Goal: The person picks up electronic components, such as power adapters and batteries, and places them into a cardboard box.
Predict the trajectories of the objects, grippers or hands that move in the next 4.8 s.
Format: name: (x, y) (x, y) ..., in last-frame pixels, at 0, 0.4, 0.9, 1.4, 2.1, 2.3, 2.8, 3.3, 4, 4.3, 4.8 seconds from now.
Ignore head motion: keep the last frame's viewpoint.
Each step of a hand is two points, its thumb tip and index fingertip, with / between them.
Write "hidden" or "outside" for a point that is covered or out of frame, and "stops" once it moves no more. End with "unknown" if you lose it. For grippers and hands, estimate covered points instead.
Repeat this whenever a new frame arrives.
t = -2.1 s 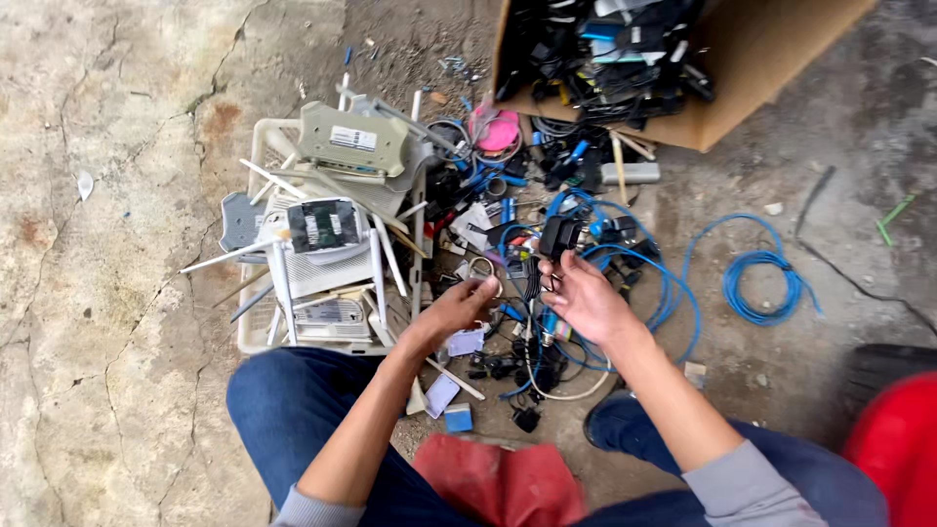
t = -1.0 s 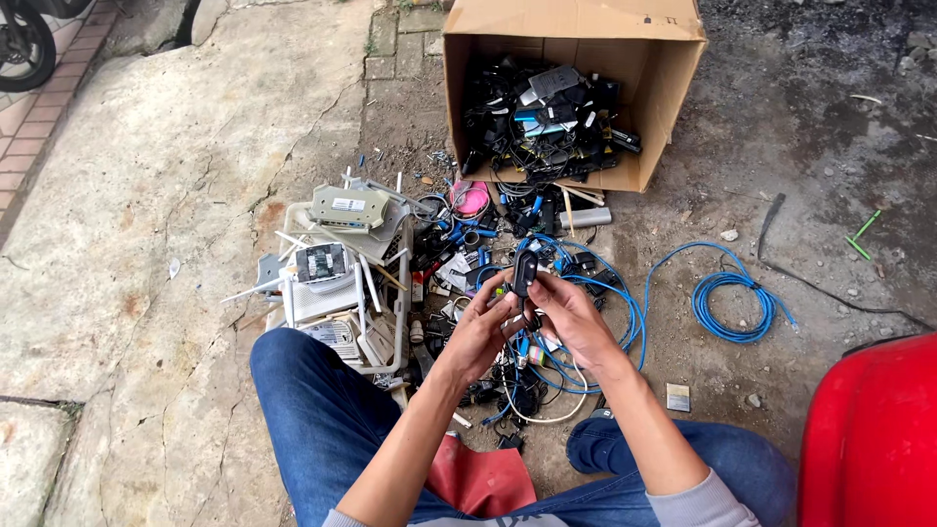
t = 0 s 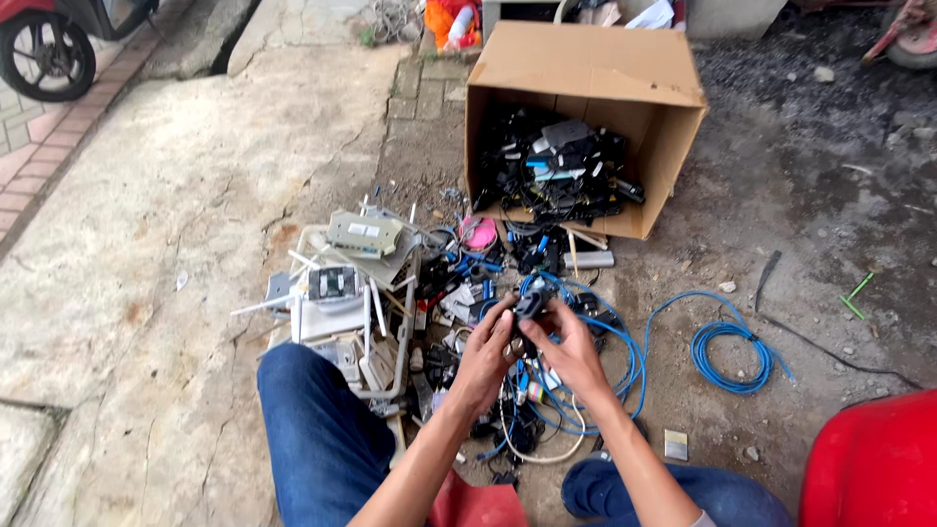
black power adapter with wrapped cord: (533, 300) (532, 306) (530, 327) (550, 354) (540, 346) (538, 347) (539, 346) (536, 348) (533, 347) (520, 331) (519, 301)
left hand: (509, 314)/(518, 296) (527, 322)/(520, 296) (529, 330)/(531, 309) (550, 361)/(552, 338) (551, 349)/(548, 325) (547, 349)/(544, 325) (543, 349)/(542, 326) (536, 351)/(536, 329) (523, 346)/(530, 332) (509, 330)/(519, 339) (519, 291)/(518, 286)
right hand: (522, 320)/(529, 309) (520, 317)/(523, 313) (549, 302)/(532, 279) (551, 305)/(545, 293) (548, 317)/(543, 312) (546, 318)/(540, 314) (541, 316)/(536, 309) (540, 317)/(535, 309) (548, 303)/(541, 293) (537, 302)/(531, 291) (515, 311)/(546, 282)

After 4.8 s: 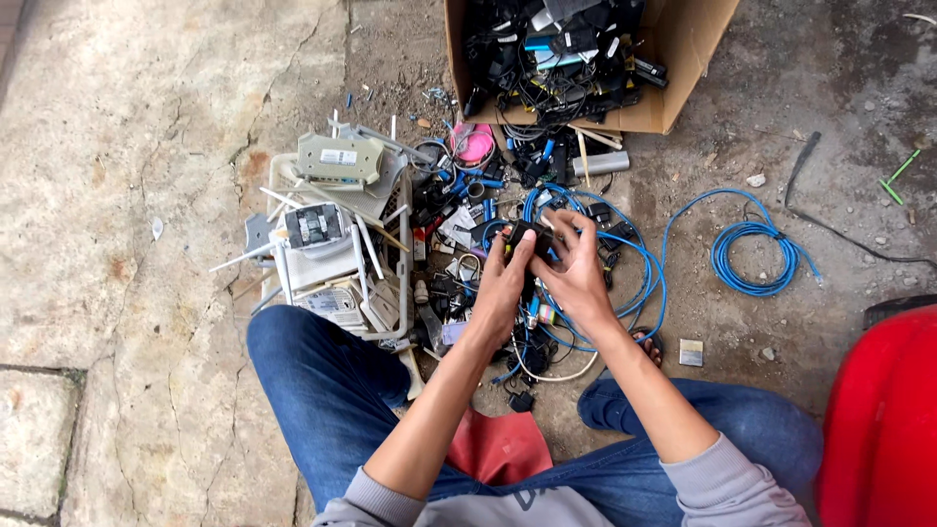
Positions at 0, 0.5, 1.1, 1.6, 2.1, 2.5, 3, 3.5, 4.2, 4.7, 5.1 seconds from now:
black power adapter with wrapped cord: (530, 242) (549, 222) (508, 158) (492, 60) hidden hidden hidden hidden hidden hidden hidden
left hand: (530, 231)/(528, 221) (531, 201)/(538, 191) (463, 288)/(466, 263) (435, 321)/(427, 293) (422, 296)/(425, 269) (436, 284)/(436, 261) (417, 282)/(421, 265) (419, 282)/(423, 265) (416, 279)/(419, 259) (421, 273)/(421, 253) (470, 301)/(463, 311)
right hand: (526, 254)/(561, 215) (545, 226)/(548, 213) (512, 159)/(510, 156) (503, 43)/(503, 51) (531, 56)/(520, 48) (510, 196)/(510, 196) (449, 321)/(444, 319) (468, 386)/(471, 391) (479, 363)/(499, 380) (477, 369)/(477, 375) (499, 353)/(513, 370)

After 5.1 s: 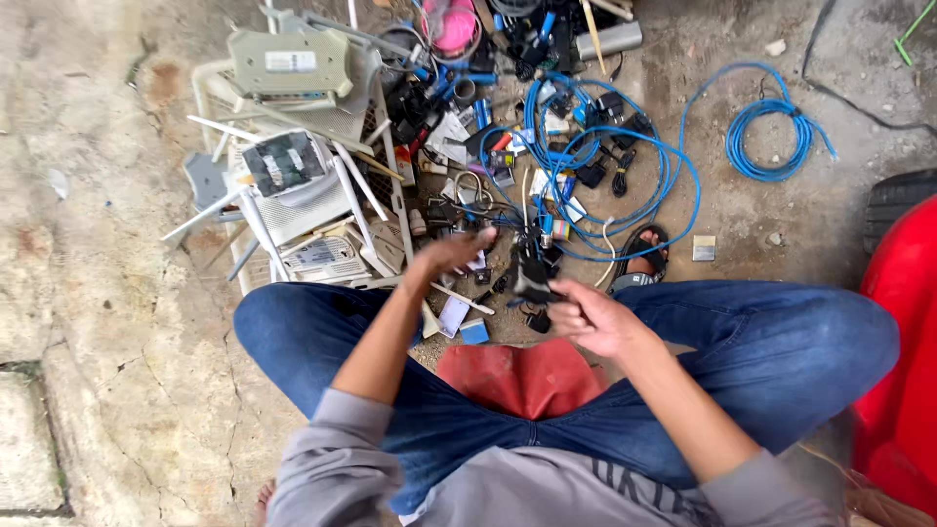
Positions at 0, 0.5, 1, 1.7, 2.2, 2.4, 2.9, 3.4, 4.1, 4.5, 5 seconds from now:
black power adapter with tangled cord: (533, 281) (577, 381) (718, 234) (652, 217) (654, 216) (651, 217) (645, 198) (655, 273) (648, 172) (728, 167) (688, 214)
left hand: (493, 227)/(478, 236) (524, 232)/(528, 241) (638, 176)/(609, 215) (588, 201)/(576, 167) (581, 188)/(548, 181) (593, 175)/(582, 171) (539, 190)/(535, 196) (517, 189)/(530, 212) (466, 160)/(463, 157) (500, 174)/(499, 176) (503, 197)/(512, 196)
right hand: (546, 283)/(564, 300) (595, 375)/(577, 364) (686, 196)/(665, 176) (606, 231)/(619, 186) (618, 227)/(627, 178) (630, 208)/(615, 185) (641, 186)/(632, 170) (757, 298)/(682, 256) (674, 174)/(663, 157) (748, 163)/(723, 132) (702, 244)/(719, 194)

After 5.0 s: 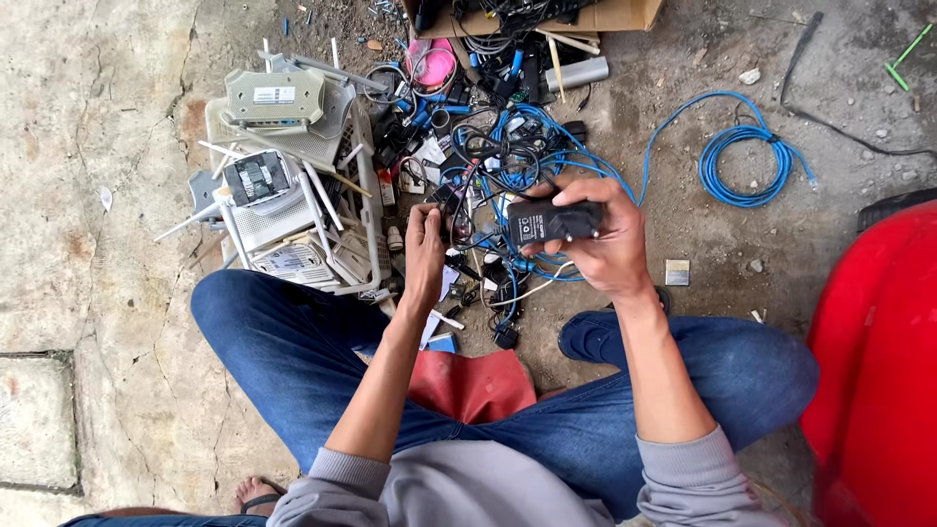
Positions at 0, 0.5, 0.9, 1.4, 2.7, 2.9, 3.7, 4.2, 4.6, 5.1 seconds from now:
black power adapter with tangled cord: (553, 221) (552, 190) (484, 193) (403, 189) (401, 194) (397, 199) (386, 181) (393, 186) (406, 189) (406, 199)
long white cable: (539, 287) (539, 287) (539, 287) (539, 287) (528, 216) (550, 262) (552, 291) (559, 296) (583, 311) (488, 232)
left hand: (432, 210)/(444, 211) (456, 212)/(457, 204) (467, 206)/(484, 232) (376, 175)/(416, 206) (365, 176)/(404, 207) (359, 176)/(406, 204) (356, 168)/(398, 197) (360, 167)/(402, 185) (380, 164)/(407, 177) (384, 180)/(406, 204)
right hand: (547, 245)/(563, 200) (555, 206)/(565, 171) (478, 211)/(477, 170) (500, 235)/(497, 230) (532, 210)/(527, 210) (511, 233)/(502, 234) (520, 219)/(515, 219) (520, 220)/(511, 219) (523, 229)/(509, 234) (498, 246)/(497, 248)

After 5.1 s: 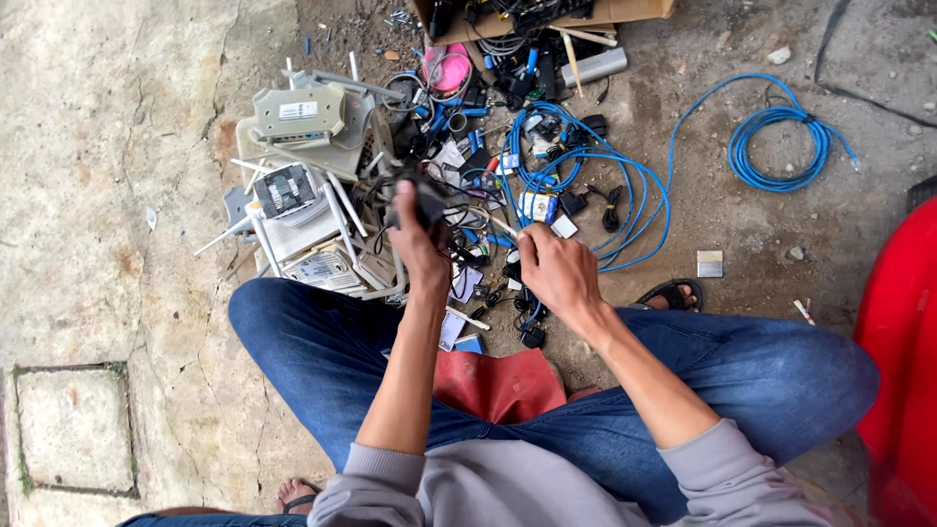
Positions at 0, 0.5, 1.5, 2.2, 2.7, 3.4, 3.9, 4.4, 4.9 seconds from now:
black power adapter with tangled cord: (425, 202) (433, 196) (454, 201) (442, 216) (478, 215) (455, 254) (450, 294) (412, 257) (458, 119)
long white cable: (505, 230) (501, 234) (583, 190) stops
left hand: (403, 185)/(425, 207) (387, 157)/(434, 187) (458, 153)/(461, 195) (409, 201)/(443, 228) (470, 214)/(477, 239) (435, 255)/(486, 265) (440, 295)/(444, 313) (405, 257)/(409, 277) (466, 165)/(492, 158)
right hand: (518, 243)/(517, 246) (513, 249)/(514, 252) (502, 209)/(496, 184) (528, 208)/(525, 202) (543, 206)/(531, 197) (478, 319)/(467, 323) (473, 243)/(463, 261) (482, 192)/(475, 195) (498, 265)/(478, 252)

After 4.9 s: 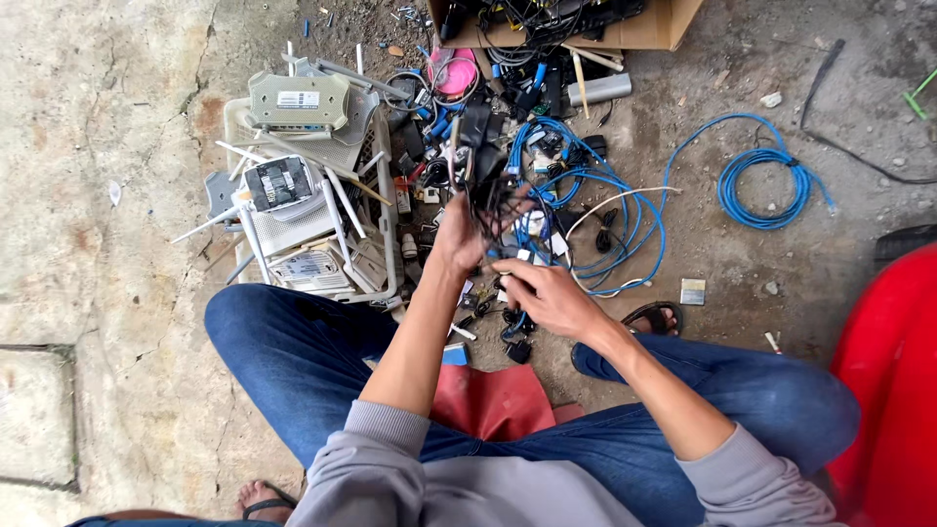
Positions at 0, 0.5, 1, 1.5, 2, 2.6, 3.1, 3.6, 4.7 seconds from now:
black power adapter with tangled cord: (477, 129) (444, 121) (477, 130) (504, 142) (492, 173) (464, 141) (471, 142) (493, 118) (525, 110)
short beige looped cable: (455, 146) (427, 174) (491, 214) (561, 256) (631, 259) hidden hidden hidden hidden
small black plug adapter: hidden hidden hidden hidden hidden (538, 217) (552, 186) (565, 169) (590, 193)
left hand: (480, 175)/(507, 171) (448, 151)/(474, 159) (511, 203)/(456, 162) (497, 173)/(492, 168) (479, 186)/(490, 212) (451, 175)/(470, 186) (453, 152)/(478, 186) (482, 147)/(499, 167) (519, 157)/(534, 161)
right hand: (509, 281)/(488, 266) (530, 263)/(530, 255) (516, 239)/(523, 218) (569, 208)/(561, 221) (665, 262)/(659, 261) (560, 213)/(549, 168) (585, 194)/(569, 159) (592, 175)/(582, 143) (618, 185)/(615, 160)

